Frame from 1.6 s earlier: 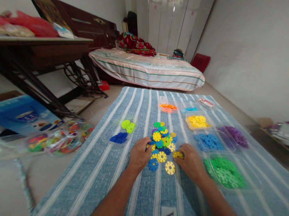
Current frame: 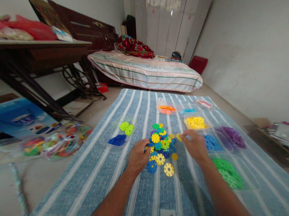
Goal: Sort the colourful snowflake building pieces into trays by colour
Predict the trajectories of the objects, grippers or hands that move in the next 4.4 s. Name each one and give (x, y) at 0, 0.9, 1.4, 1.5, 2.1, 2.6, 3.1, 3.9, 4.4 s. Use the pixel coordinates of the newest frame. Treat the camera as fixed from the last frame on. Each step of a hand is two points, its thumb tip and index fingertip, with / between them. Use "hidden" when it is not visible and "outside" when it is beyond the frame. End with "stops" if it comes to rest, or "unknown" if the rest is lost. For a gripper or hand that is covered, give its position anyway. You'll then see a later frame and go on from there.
yellow snowflake piece: (175, 157) (180, 158) (192, 131) hidden hidden hidden hidden hidden hidden
blue snowflake piece: (172, 150) (172, 150) (172, 150) (172, 150) (177, 154) hidden hidden hidden hidden
right hand: (184, 134)/(183, 137) (176, 157)/(177, 162) (189, 130)/(188, 129) (180, 140)/(179, 140) (175, 153)/(175, 156) (182, 150)/(181, 147) (162, 163)/(160, 157) (174, 156)/(172, 153) (173, 167)/(172, 171)

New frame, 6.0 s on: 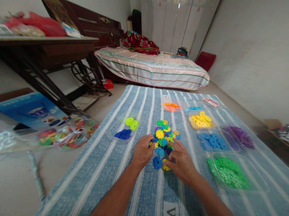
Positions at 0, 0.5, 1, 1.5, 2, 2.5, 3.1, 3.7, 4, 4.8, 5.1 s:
yellow snowflake piece: (166, 165) (199, 124) hidden hidden hidden hidden hidden hidden hidden hidden hidden
light blue snowflake piece: hidden hidden hidden hidden (163, 142) (163, 142) (160, 141) (196, 105) hidden hidden hidden
light blue snowflake piece: hidden hidden hidden hidden hidden hidden hidden hidden hidden (166, 138) (192, 103)
right hand: (166, 163)/(169, 164) (196, 126)/(198, 129) (161, 153)/(160, 150) (165, 153)/(163, 155) (179, 127)/(180, 131) (178, 128)/(177, 129) (159, 149)/(155, 147) (193, 104)/(193, 104) (164, 143)/(164, 140) (168, 138)/(168, 142) (193, 104)/(193, 104)

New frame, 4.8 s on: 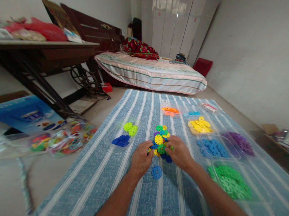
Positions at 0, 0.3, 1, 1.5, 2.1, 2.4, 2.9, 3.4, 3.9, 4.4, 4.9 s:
light blue snowflake piece: (166, 145) (192, 108) hidden hidden hidden hidden hidden hidden hidden hidden hidden
blue snowflake piece: (156, 172) (156, 172) (156, 172) (210, 145) hidden hidden hidden hidden hidden hidden hidden
green snowflake piece: (161, 149) (161, 149) (161, 149) (161, 149) (161, 149) (162, 152) (227, 167) hidden hidden hidden hidden
lime green snowflake piece: (170, 151) (170, 151) (170, 151) (170, 151) (170, 151) (170, 151) (170, 151) (171, 151) (171, 152) (174, 154) (179, 155)
right hand: (168, 145)/(168, 149) (193, 110)/(193, 109) (156, 177)/(156, 166) (206, 142)/(206, 142) (162, 151)/(161, 144) (163, 152)/(161, 149) (217, 159)/(218, 162) (172, 152)/(173, 149) (174, 152)/(173, 154) (178, 153)/(175, 156) (183, 154)/(180, 158)

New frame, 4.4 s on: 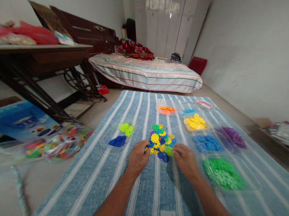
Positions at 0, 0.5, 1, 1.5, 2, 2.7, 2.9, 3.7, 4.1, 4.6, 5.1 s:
lime green snowflake piece: (169, 151) (174, 152) (173, 154) (140, 135) hidden hidden hidden hidden hidden hidden hidden
yellow snowflake piece: hidden hidden hidden hidden hidden hidden hidden hidden (154, 148) (176, 128) hidden
left hand: (148, 148)/(150, 145) (148, 149)/(150, 144) (148, 148)/(150, 144) (148, 152)/(151, 147) (148, 152)/(152, 146) (151, 150)/(150, 139) (155, 154)/(154, 142) (156, 147)/(156, 141) (155, 148)/(154, 141) (179, 124)/(177, 121) (153, 141)/(153, 140)
right hand: (174, 150)/(171, 153) (178, 151)/(176, 155) (177, 152)/(177, 158) (145, 131)/(143, 136) (141, 124)/(140, 127) (171, 139)/(168, 137) (172, 139)/(167, 138) (173, 137)/(168, 139) stops

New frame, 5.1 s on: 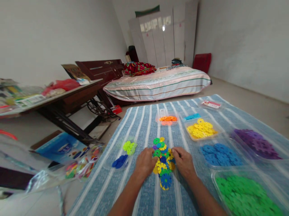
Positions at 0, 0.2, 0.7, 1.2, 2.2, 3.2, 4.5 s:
yellow snowflake piece: hidden (155, 160) (158, 153) (161, 140) hidden hidden hidden
left hand: (153, 158)/(154, 156) (154, 163)/(154, 162) (158, 152)/(158, 152) (160, 141)/(162, 142) (153, 153)/(152, 153) (175, 151)/(179, 152) (162, 165)/(163, 163)

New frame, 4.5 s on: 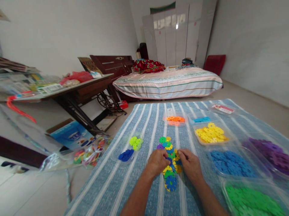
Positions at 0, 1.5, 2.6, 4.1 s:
left hand: (167, 163)/(169, 162) (163, 149)/(165, 148) (164, 142)/(165, 146) (161, 139)/(163, 141)

